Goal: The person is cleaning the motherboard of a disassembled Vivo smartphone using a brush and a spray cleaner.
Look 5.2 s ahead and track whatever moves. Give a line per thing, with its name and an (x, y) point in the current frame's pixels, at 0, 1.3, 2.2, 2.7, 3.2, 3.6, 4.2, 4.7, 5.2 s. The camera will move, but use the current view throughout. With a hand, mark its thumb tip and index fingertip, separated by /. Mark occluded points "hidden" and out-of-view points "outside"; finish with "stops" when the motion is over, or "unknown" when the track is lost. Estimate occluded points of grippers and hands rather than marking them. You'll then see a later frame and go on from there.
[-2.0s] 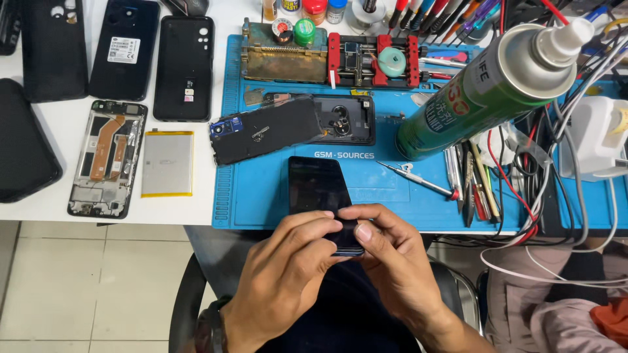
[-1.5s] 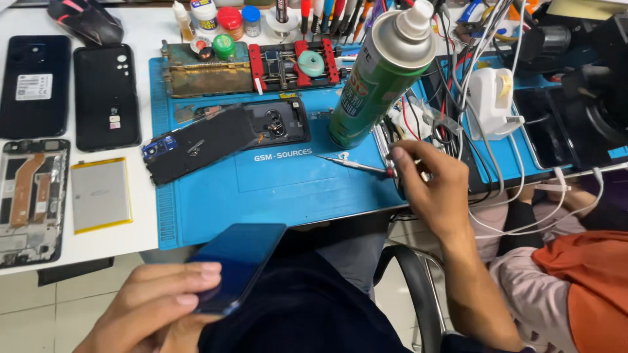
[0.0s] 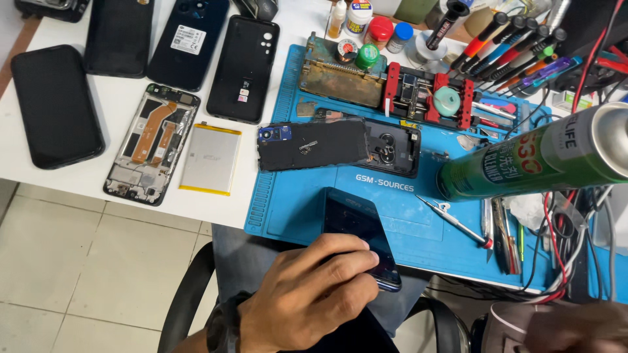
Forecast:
small brush with cream handle: hidden (550, 342) (579, 344) (597, 345) (605, 346) (606, 332) (593, 336) (581, 339) outside
left hand: (373, 282)/(374, 287) (379, 308)/(383, 288) (384, 333)/(383, 286) (373, 287)/(386, 291) (384, 288)/(390, 283) (386, 293)/(390, 284) (382, 265)/(380, 274) (377, 273)/(384, 274) (380, 272)/(387, 272)

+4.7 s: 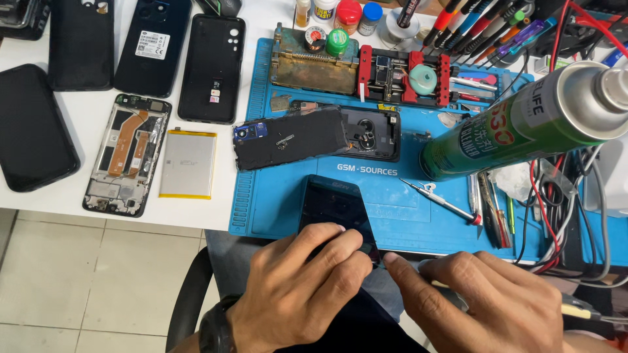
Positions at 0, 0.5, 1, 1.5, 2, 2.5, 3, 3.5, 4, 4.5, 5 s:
dark blue smartphone: (337, 218) (337, 219) (337, 215) (333, 210) (331, 209) (331, 205) (300, 200) (281, 197) (275, 194) (280, 193) (297, 213)
small brush with cream handle: (567, 308) (577, 330) (590, 283) (544, 283) (536, 280) (560, 245) (471, 219) (397, 197) (413, 205) (449, 162) (440, 174)
left hand: (354, 261)/(364, 261) (358, 260)/(367, 260) (353, 253)/(364, 257) (344, 243)/(353, 254) (342, 247)/(354, 254) (352, 250)/(355, 253) (285, 233)/(308, 240) (262, 224)/(282, 242) (254, 228)/(275, 243) (276, 238)/(284, 245) (285, 256)/(295, 258)
right hand: (414, 271)/(388, 257) (406, 290)/(389, 260) (405, 278)/(384, 261) (421, 276)/(383, 255) (408, 277)/(376, 252) (392, 265)/(373, 254) (418, 283)/(389, 245) (324, 246)/(313, 232) (322, 268)/(301, 231) (325, 244)/(297, 253) (349, 268)/(341, 268)

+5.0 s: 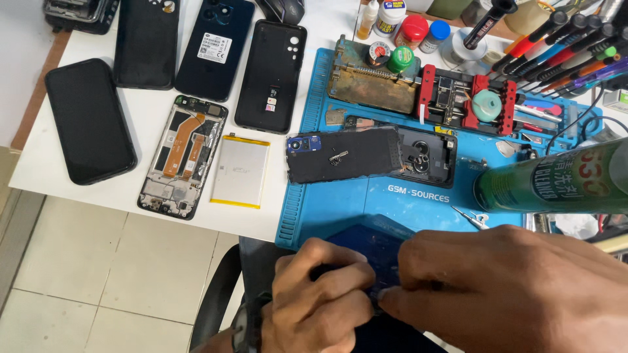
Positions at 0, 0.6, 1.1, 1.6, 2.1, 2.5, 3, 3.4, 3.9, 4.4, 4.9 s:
dark blue smartphone: (371, 251) (327, 254) (326, 239) (317, 243) (326, 245) (330, 247) (313, 244) (317, 237) (318, 239) (313, 235) (322, 233)
small brush with cream handle: (532, 228) (511, 233) hidden hidden hidden hidden (443, 238) (460, 229) (449, 230) (447, 229) (456, 221)
left hand: (360, 298)/(365, 298) (315, 249)/(316, 257) (303, 271)/(306, 254) (294, 262)/(305, 259) (289, 273)/(313, 267) (298, 281)/(325, 270) (311, 237)/(307, 242) (308, 233)/(308, 237) (305, 235)/(310, 236) (306, 230)/(305, 233) (302, 223)/(313, 227)
right hand: (409, 308)/(397, 303) (341, 268)/(349, 264) (421, 331)/(391, 272) (361, 297)/(357, 275) (373, 305)/(365, 287) (379, 293)/(362, 286) (324, 252)/(314, 245) (341, 248)/(325, 244) (336, 256)/(322, 238) (329, 245)/(322, 239) (344, 234)/(323, 235)

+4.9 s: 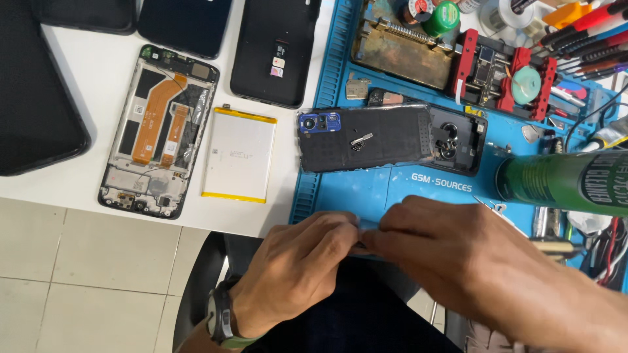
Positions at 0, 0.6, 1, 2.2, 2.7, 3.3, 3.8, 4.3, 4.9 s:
dark blue smartphone: (359, 242) (370, 235) (396, 236) (423, 242) (434, 247) (469, 259) (490, 265) (468, 253) (531, 295)
small brush with cream handle: (549, 247) hidden hidden hidden hidden outside outside outside outside
left hand: (332, 228)/(350, 235) (341, 227)/(356, 225) (394, 221)/(382, 231) (423, 227)/(411, 236) (411, 220)/(414, 243) (469, 239)/(456, 254) (478, 256)/(477, 263) (499, 258)/(497, 269) (563, 341)/(535, 350)
right hand: (391, 247)/(361, 245) (403, 237)/(382, 240) (402, 234)/(392, 242) (428, 242)/(416, 247) (449, 255)/(431, 254) (480, 266)/(466, 268) (503, 272)/(490, 275) (531, 283)/(517, 276) outside/(553, 342)

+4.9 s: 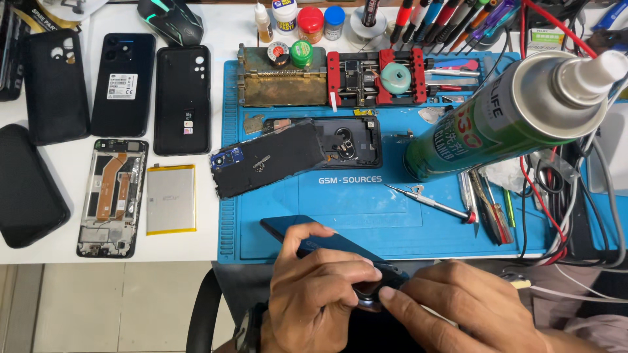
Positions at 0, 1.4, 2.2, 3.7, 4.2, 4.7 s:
dark blue smartphone: (334, 250) (316, 253) (291, 293) (274, 288) (341, 218) (251, 193)
small brush with cream handle: (516, 284) (543, 284) (518, 249) (535, 177) stops
left hand: (353, 282)/(351, 298) (344, 293)/(342, 307) (274, 303)/(285, 306) (276, 317)/(287, 308) (333, 350)/(300, 262) (264, 162)/(258, 146)
right hand: (402, 317)/(384, 292) (378, 325)/(358, 310) (308, 303)/(304, 301) (558, 163)/(545, 162) (369, 282)/(398, 190) (302, 265)/(293, 215)

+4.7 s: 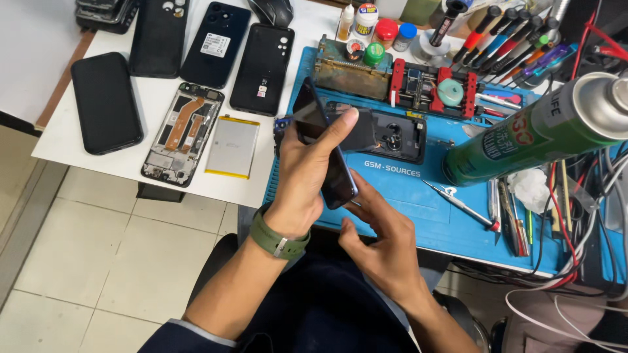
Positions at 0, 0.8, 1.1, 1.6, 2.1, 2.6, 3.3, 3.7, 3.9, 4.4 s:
dark blue smartphone: (324, 145) (326, 137) (330, 137) (372, 135) (385, 155) (368, 158) (340, 160) (356, 161) (359, 166) (361, 174)
left hand: (351, 115)/(338, 108) (363, 120)/(319, 89) (368, 128)/(302, 91) (393, 168)/(346, 80) (391, 187)/(376, 97) (389, 180)/(356, 105) (357, 157)/(334, 104) (377, 173)/(338, 105) (380, 186)/(347, 116) (380, 192)/(349, 124)
right hand: (347, 222)/(352, 173) (359, 206)/(363, 179) (360, 213)/(363, 191) (343, 224)/(343, 207) (347, 228)/(353, 227) (345, 226)/(343, 210) (341, 219)/(344, 201) (351, 216)/(356, 205) (356, 216)/(364, 207) (364, 210)/(363, 195)

